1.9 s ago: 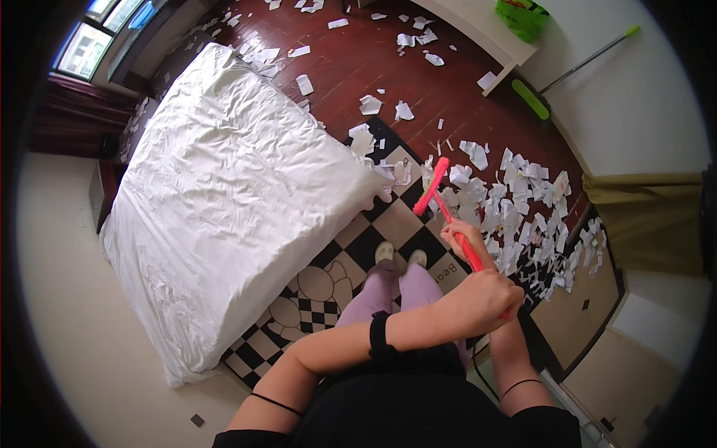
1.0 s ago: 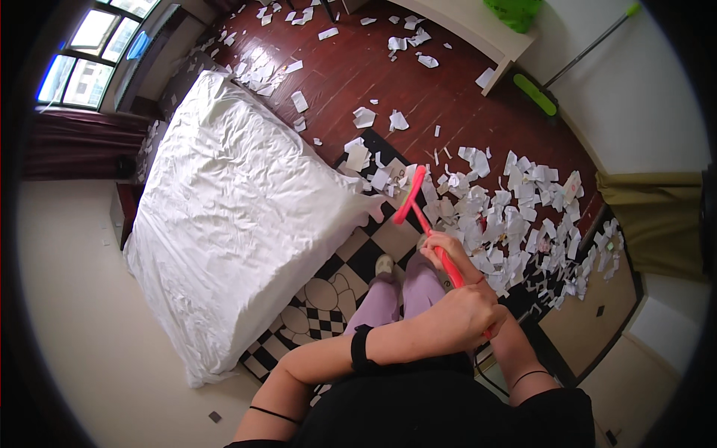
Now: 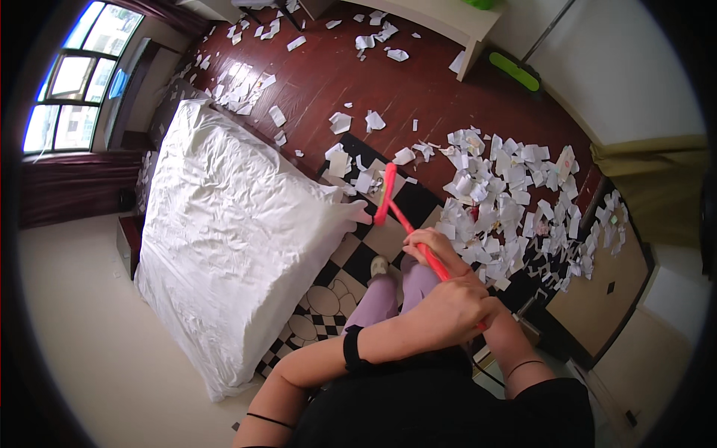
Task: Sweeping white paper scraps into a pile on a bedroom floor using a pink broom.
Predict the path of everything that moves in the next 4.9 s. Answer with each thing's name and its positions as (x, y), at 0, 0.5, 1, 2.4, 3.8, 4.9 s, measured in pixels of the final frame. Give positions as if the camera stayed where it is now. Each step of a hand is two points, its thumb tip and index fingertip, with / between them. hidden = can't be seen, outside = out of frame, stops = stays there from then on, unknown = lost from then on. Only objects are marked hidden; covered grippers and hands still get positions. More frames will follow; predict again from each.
pink broom: (403, 221) (477, 209) (388, 195) (344, 157) (348, 297) (349, 328)
pile of white paper scraps: (510, 202) (524, 200) (521, 194) (468, 159) (466, 174) (466, 174)
left hand: (484, 321)/(479, 317) (513, 311)/(501, 308) (468, 297)/(463, 298) (399, 207)/(387, 210) (404, 253)/(400, 262) (418, 292)/(416, 291)
right hand: (406, 249)/(411, 246) (465, 234)/(471, 237) (386, 221)/(392, 223) (377, 181)/(384, 179) (379, 296)/(378, 289) (383, 312)/(380, 307)

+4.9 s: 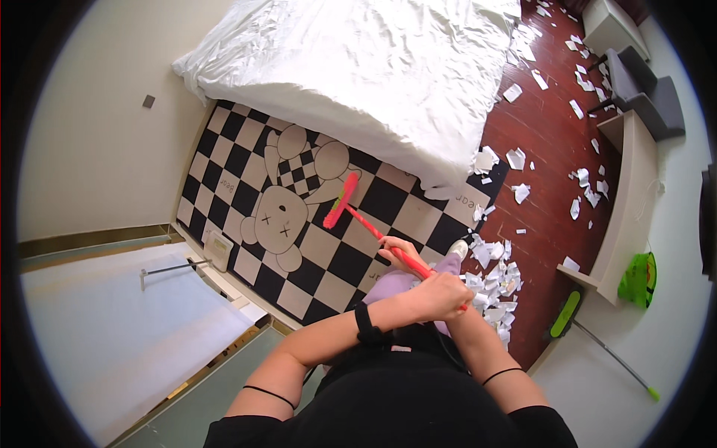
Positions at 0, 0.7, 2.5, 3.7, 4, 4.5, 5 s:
pink broom: (367, 226) (437, 240) (491, 273) (476, 272) (482, 317) (456, 263) (493, 317)
pile of white paper scraps: (493, 286) (490, 272) (479, 299) (506, 312) (504, 320) (517, 332) (506, 327)
left hand: (460, 305)/(460, 302) (485, 346)/(483, 344) (508, 386)/(508, 382) (501, 377)/(501, 373) (493, 406)/(494, 402) (483, 365)/(484, 363) (490, 404)/(492, 401)
right hand: (381, 253)/(385, 248) (445, 263)/(447, 261) (487, 295)/(489, 297) (472, 286)/(470, 291) (475, 323)/(472, 328) (444, 272)/(446, 274) (479, 327)/(481, 329)

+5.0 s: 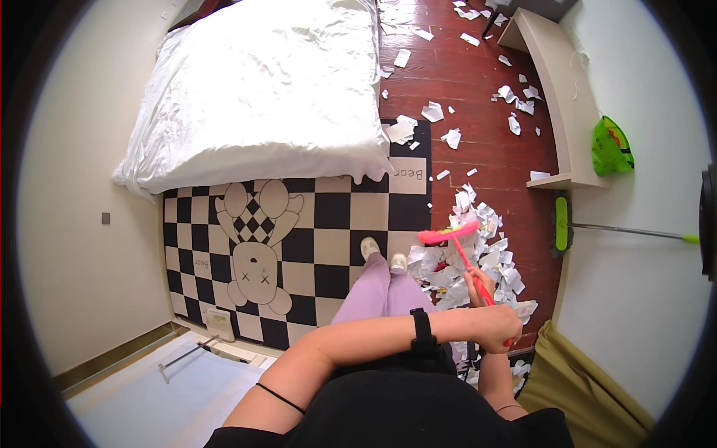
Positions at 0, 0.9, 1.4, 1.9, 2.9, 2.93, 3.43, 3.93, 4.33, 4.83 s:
pink broom: (464, 256) (489, 258) (420, 247) (482, 280) (386, 316) (396, 320) (364, 322) (418, 346) (411, 348) (407, 323)
pile of white paper scraps: (473, 258) (473, 262) (484, 263) (461, 277) (421, 310) (426, 311) (436, 313) (455, 320) (460, 329) (460, 329)
left hand: (501, 344)/(501, 340) (504, 347)/(505, 345) (493, 337)/(492, 331) (485, 365)/(478, 362) (417, 396)/(416, 392) (420, 399)/(419, 395) (411, 417)/(413, 411) (436, 425)/(435, 422) (428, 439)/(427, 438) (442, 409)/(444, 404)
right hand: (464, 275)/(467, 277) (482, 268)/(484, 271) (430, 264)/(431, 264) (476, 288)/(478, 290) (402, 320)/(404, 321) (412, 323)/(415, 324) (379, 327)/(382, 327) (425, 349)/(427, 348) (416, 350)/(418, 350) (412, 327)/(414, 329)

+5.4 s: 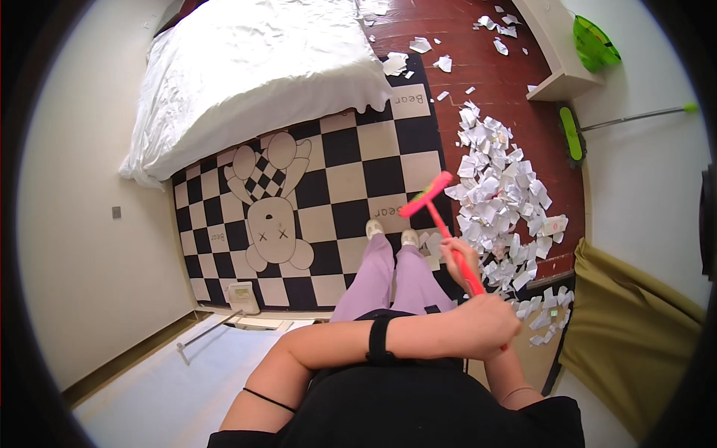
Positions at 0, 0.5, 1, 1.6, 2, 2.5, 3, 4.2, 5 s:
pink broom: (441, 226) (368, 207) (481, 226) (462, 230) (464, 219) (505, 227) (416, 241) (378, 273) (466, 300)
pile of white paper scraps: (499, 198) (499, 198) (497, 196) (499, 196) (504, 200) (506, 205) (496, 209) (496, 209) (488, 214)
left hand: (490, 342)/(496, 333) (444, 266)/(443, 262) (495, 326)/(495, 323) (500, 326)/(501, 322) (509, 331)/(512, 324) (510, 323)/(512, 320) (453, 357)/(450, 354) (393, 395)/(393, 391) (431, 396)/(425, 394)
right hand: (442, 247)/(445, 250) (371, 221)/(376, 221) (477, 243)/(481, 247) (462, 248)/(465, 252) (462, 233)/(465, 239) (491, 239)/(495, 243) (410, 258)/(414, 260) (386, 292)/(389, 292) (459, 307)/(462, 312)

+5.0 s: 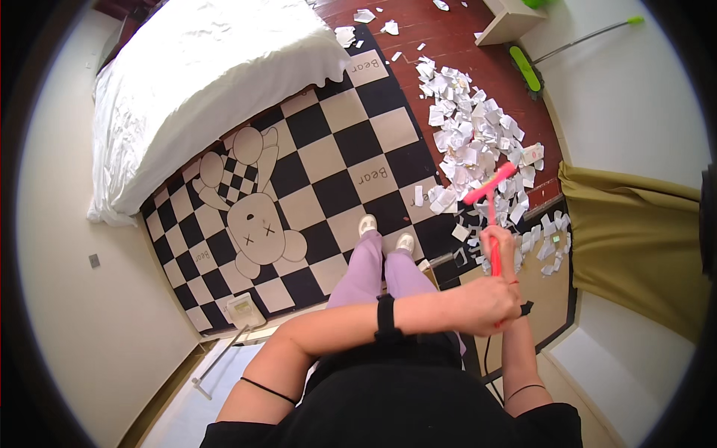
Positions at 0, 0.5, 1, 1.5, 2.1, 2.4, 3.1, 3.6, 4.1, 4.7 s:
pink broom: (492, 215) (464, 232) (467, 235) (494, 231) (461, 207) (502, 209) (485, 224) (530, 247) (522, 289) (540, 197)
pile of white paper scraps: (476, 143) (494, 158) (503, 168) (504, 161) (507, 164) (499, 156) (488, 153) (490, 154) (490, 154) (515, 149)
left hand: (502, 319)/(495, 318) (509, 322)/(503, 319) (519, 339)/(517, 336) (513, 320)/(510, 318) (503, 309)/(500, 306) (516, 300)/(512, 297) (517, 311)/(514, 309) (563, 314)/(556, 313) (548, 309)/(538, 303) (549, 227)/(545, 212)
right hand: (482, 234)/(486, 238) (454, 250)/(458, 249) (457, 250)/(459, 252) (477, 240)/(480, 242) (449, 221)/(452, 223) (483, 218)/(485, 220) (469, 233)/(471, 235) (498, 240)/(502, 246) (481, 276)/(481, 276) (497, 183)/(498, 198)

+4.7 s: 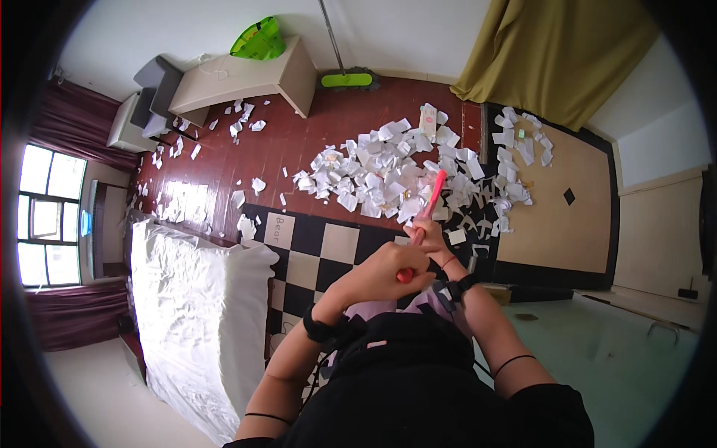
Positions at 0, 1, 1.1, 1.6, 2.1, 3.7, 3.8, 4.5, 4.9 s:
pink broom: (426, 217) (382, 173) (365, 183) (359, 195) (328, 232) (190, 215) (187, 216) (175, 212) (167, 197)
pile of white paper scraps: (392, 176) (308, 153) stops
left hand: (425, 277)/(405, 279) (377, 205)/(357, 210) (380, 215)/(354, 214) (404, 186)/(389, 200) (398, 200)/(381, 210) (176, 204)/(175, 215) (172, 203)/(171, 214) (162, 172)/(164, 178) (159, 167)/(157, 173)
right hand: (404, 230)/(418, 235) (382, 196)/(392, 192) (374, 215)/(380, 207) (362, 223)/(359, 211) (353, 241)/(347, 230) (222, 211)/(228, 207) (217, 213)/(223, 209) (200, 215)/(198, 210) (192, 204)/(194, 201)

